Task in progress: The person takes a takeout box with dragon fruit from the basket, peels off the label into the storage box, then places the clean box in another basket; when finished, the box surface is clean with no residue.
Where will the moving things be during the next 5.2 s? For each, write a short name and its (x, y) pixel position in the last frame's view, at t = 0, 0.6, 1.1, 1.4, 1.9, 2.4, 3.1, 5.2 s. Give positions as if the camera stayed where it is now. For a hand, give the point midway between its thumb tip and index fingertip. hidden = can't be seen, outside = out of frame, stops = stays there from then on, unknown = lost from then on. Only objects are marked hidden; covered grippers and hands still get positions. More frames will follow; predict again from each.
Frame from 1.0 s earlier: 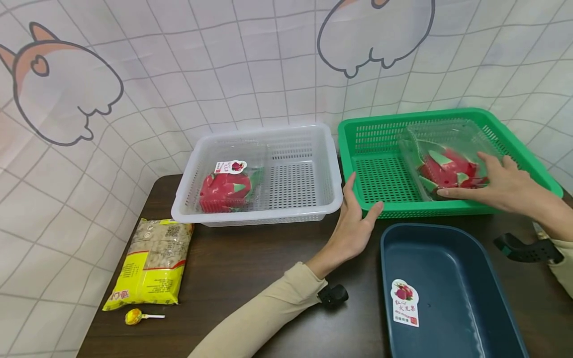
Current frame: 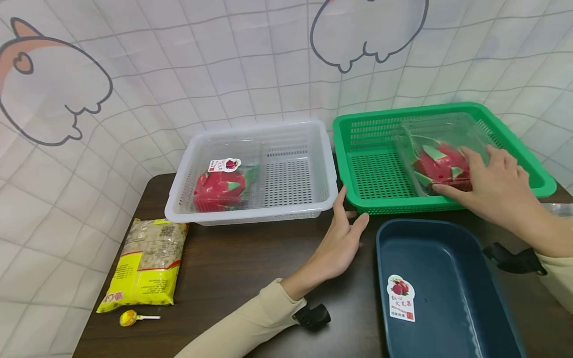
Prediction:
clear plastic takeout box with dragon fruit: (226, 176) (226, 176) (226, 176) (226, 176) (226, 176) (223, 173) (223, 170) (255, 253)
white dragon fruit label sticker: (225, 165) (225, 165) (225, 165) (225, 165) (225, 165) (218, 160) (215, 158) (242, 220)
left hand: (352, 198) (257, 217) (187, 198) (191, 197) stops
right hand: (442, 167) (372, 195) (304, 184) (279, 181) (261, 181) (257, 171) (253, 159) (298, 195)

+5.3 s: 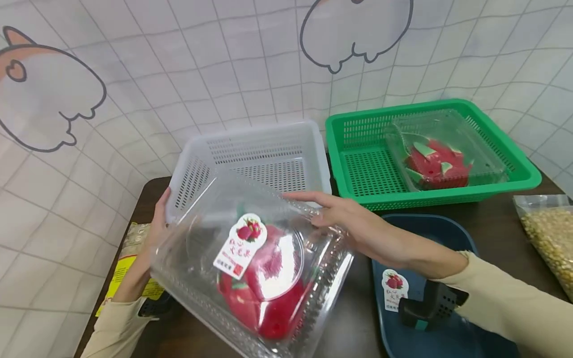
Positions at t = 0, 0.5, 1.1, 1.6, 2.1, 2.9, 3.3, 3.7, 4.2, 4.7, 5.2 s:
clear plastic takeout box with dragon fruit: (253, 264) (285, 292) (290, 291) (288, 290) (286, 289) (295, 268) (295, 264) (294, 261) stops
white dragon fruit label sticker: (241, 245) (277, 288) (283, 291) (277, 291) (278, 283) (291, 260) (292, 253) (289, 251) stops
left hand: (186, 201) (162, 203) (230, 243) (230, 241) (230, 245) (244, 236) (246, 233) (245, 232) (242, 229) (234, 236) (263, 247)
right hand: (294, 207) (317, 235) (319, 236) (317, 227) (324, 230) (326, 223) (329, 218) (329, 224) (306, 243) (277, 241) (277, 239)

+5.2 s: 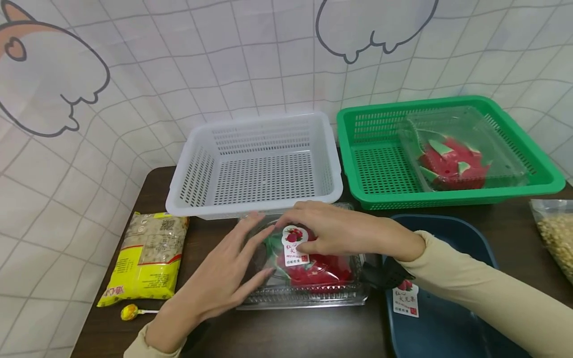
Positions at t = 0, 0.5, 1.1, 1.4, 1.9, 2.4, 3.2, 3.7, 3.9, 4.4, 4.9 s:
white dragon fruit label sticker: (295, 246) (295, 246) (294, 247) (294, 250) (307, 283) (404, 299) (442, 292) stops
right hand: (287, 237) (286, 238) (282, 227) (284, 234) (305, 273) (410, 279) (432, 274) (427, 270) (427, 270) (426, 271) (424, 266)

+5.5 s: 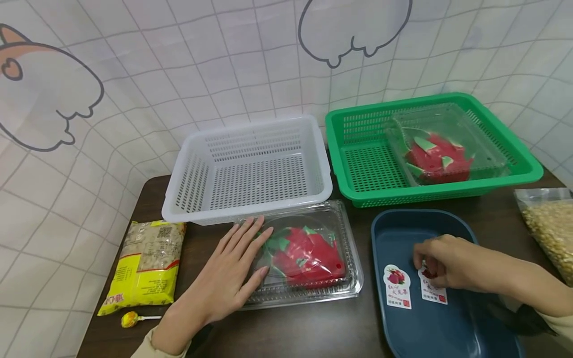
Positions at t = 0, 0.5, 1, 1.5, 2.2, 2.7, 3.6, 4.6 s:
clear plastic takeout box with dragon fruit: (298, 254) (298, 254) (298, 254) (295, 259) (295, 260) (292, 267) (291, 255) (320, 273)
left hand: (271, 246) (271, 249) (270, 251) (243, 244) (240, 241) (239, 240) (222, 225) (254, 222)
right hand: (416, 276) (384, 265) (343, 221) (338, 225) (336, 233) (339, 239) (351, 226) (348, 225)

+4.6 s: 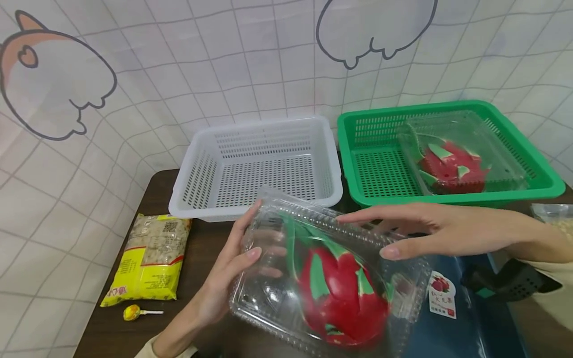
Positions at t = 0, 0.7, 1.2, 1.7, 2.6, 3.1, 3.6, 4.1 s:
clear plastic takeout box with dragon fruit: (329, 278) (349, 285) (388, 251) (395, 206) (405, 142) (408, 145) (404, 148) (399, 149)
left hand: (262, 223) (291, 214) (286, 207) (329, 217) (360, 182) stops
right hand: (360, 231) (350, 232) (406, 186) unknown

